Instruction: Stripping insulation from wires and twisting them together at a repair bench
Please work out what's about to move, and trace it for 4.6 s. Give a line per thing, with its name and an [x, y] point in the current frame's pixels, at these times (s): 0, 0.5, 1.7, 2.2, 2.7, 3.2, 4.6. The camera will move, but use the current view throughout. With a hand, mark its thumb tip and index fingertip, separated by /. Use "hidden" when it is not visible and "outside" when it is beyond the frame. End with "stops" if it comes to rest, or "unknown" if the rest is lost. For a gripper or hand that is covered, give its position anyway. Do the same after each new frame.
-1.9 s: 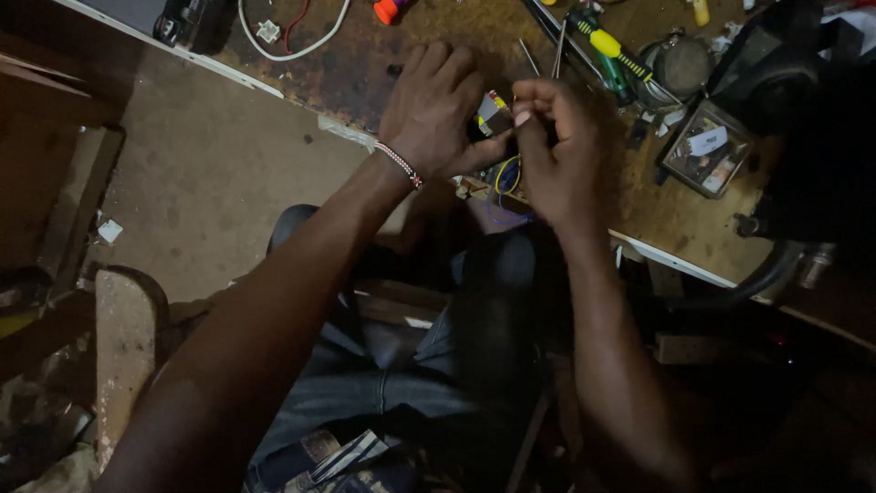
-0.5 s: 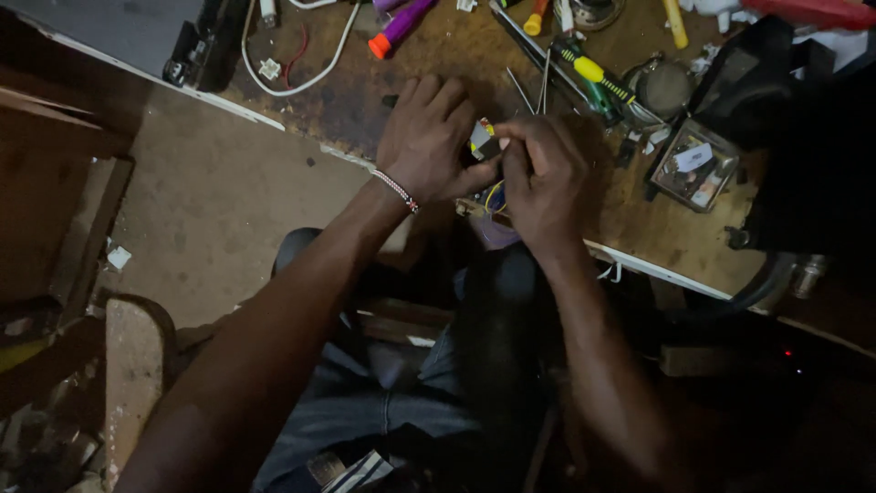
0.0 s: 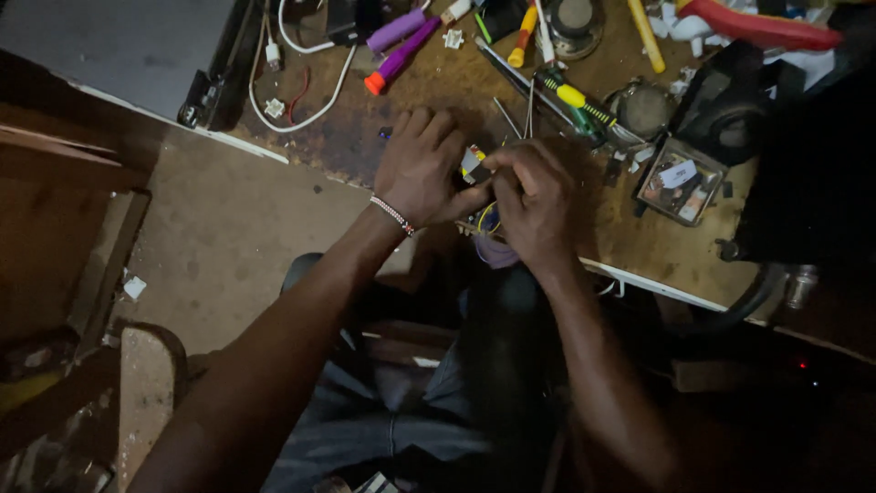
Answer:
right hand: [502, 165]/[485, 163] [509, 164]/[501, 154] [510, 161]/[509, 160] [496, 164]/[496, 162] [494, 158]/[487, 151] [503, 160]/[498, 169] [495, 170]/[495, 168]

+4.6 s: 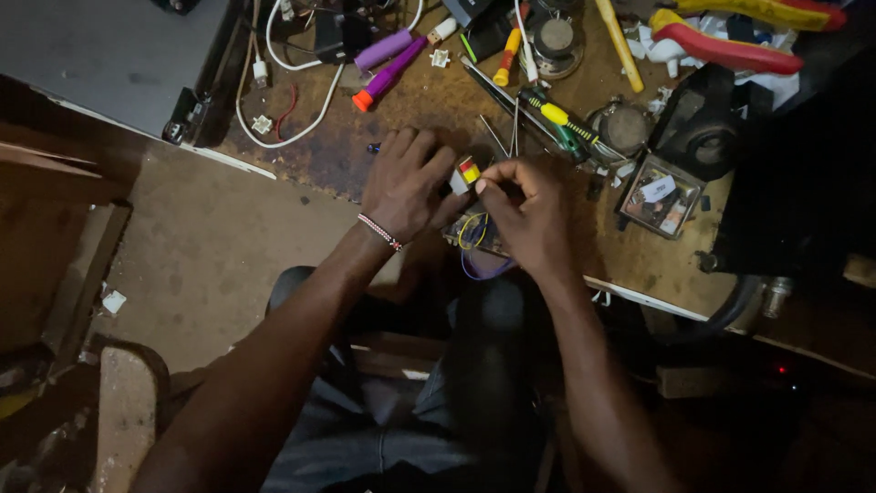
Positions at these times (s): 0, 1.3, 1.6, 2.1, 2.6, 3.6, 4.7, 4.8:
right hand: [480, 184]/[480, 182] [482, 184]/[481, 185] [480, 182]/[475, 190] [480, 182]/[482, 183] [481, 180]/[481, 177] [501, 176]/[497, 169] [478, 184]/[489, 174] [477, 183]/[479, 171]

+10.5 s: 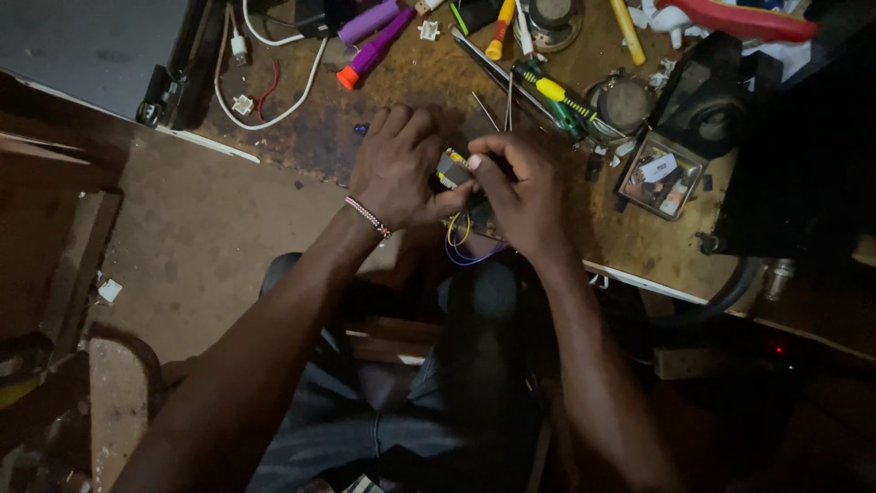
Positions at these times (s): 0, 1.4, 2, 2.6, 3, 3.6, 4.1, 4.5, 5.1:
left hand: [478, 186]/[429, 162] [475, 182]/[429, 161] [475, 182]/[424, 162] [475, 188]/[426, 166] [475, 182]/[426, 163] [475, 185]/[432, 156] [478, 193]/[440, 146] [479, 193]/[435, 149] [479, 189]/[435, 153]

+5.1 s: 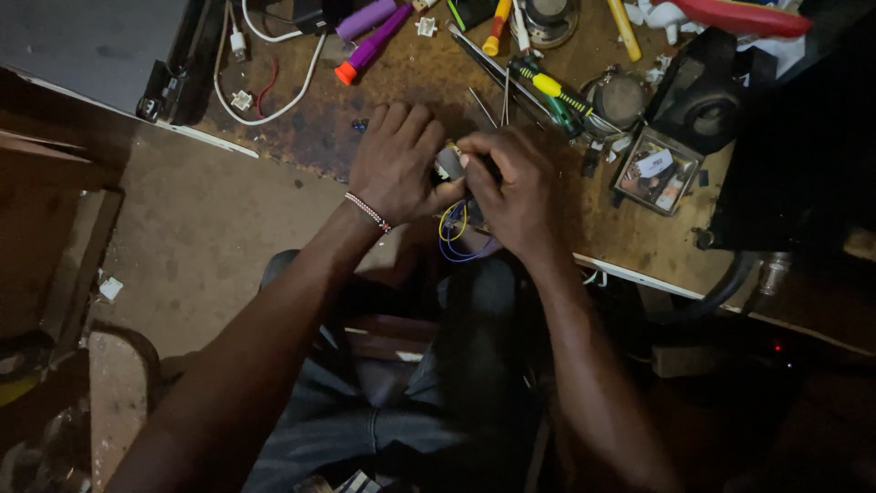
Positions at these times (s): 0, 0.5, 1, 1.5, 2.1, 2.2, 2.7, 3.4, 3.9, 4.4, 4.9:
right hand: [466, 156]/[460, 143] [470, 154]/[464, 144] [470, 162]/[473, 148] [471, 161]/[468, 152] [472, 150]/[467, 148] [475, 150]/[468, 150] [470, 152]/[473, 157] [474, 161]/[476, 163] [468, 165]/[466, 141] [471, 159]/[469, 151] [476, 167]/[474, 157]

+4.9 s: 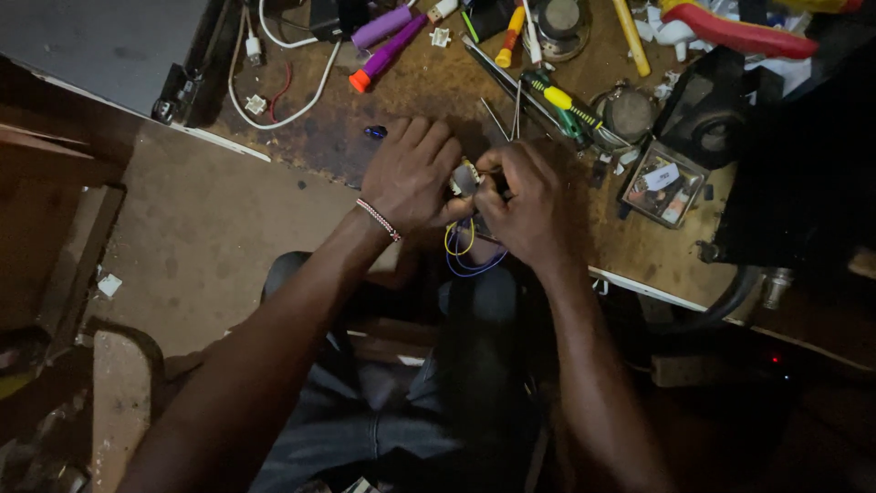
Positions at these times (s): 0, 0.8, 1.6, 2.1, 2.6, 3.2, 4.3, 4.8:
small grey transformer with yellow and red tape: [464, 178] [468, 179] [462, 180] [463, 180] [463, 177] [461, 177] [460, 176] [403, 124]
left hand: [486, 208]/[450, 163] [486, 211]/[453, 165] [486, 204]/[448, 163] [489, 202]/[448, 163] [485, 197]/[446, 161] [485, 194]/[446, 162] [484, 189]/[447, 158] [432, 122]/[398, 119]
right hand: [486, 178]/[485, 169] [483, 180]/[490, 173] [476, 173]/[477, 168] [485, 169]/[484, 166] [504, 164]/[502, 169] [505, 167]/[501, 177] [514, 167]/[535, 93] [523, 149]/[514, 136]

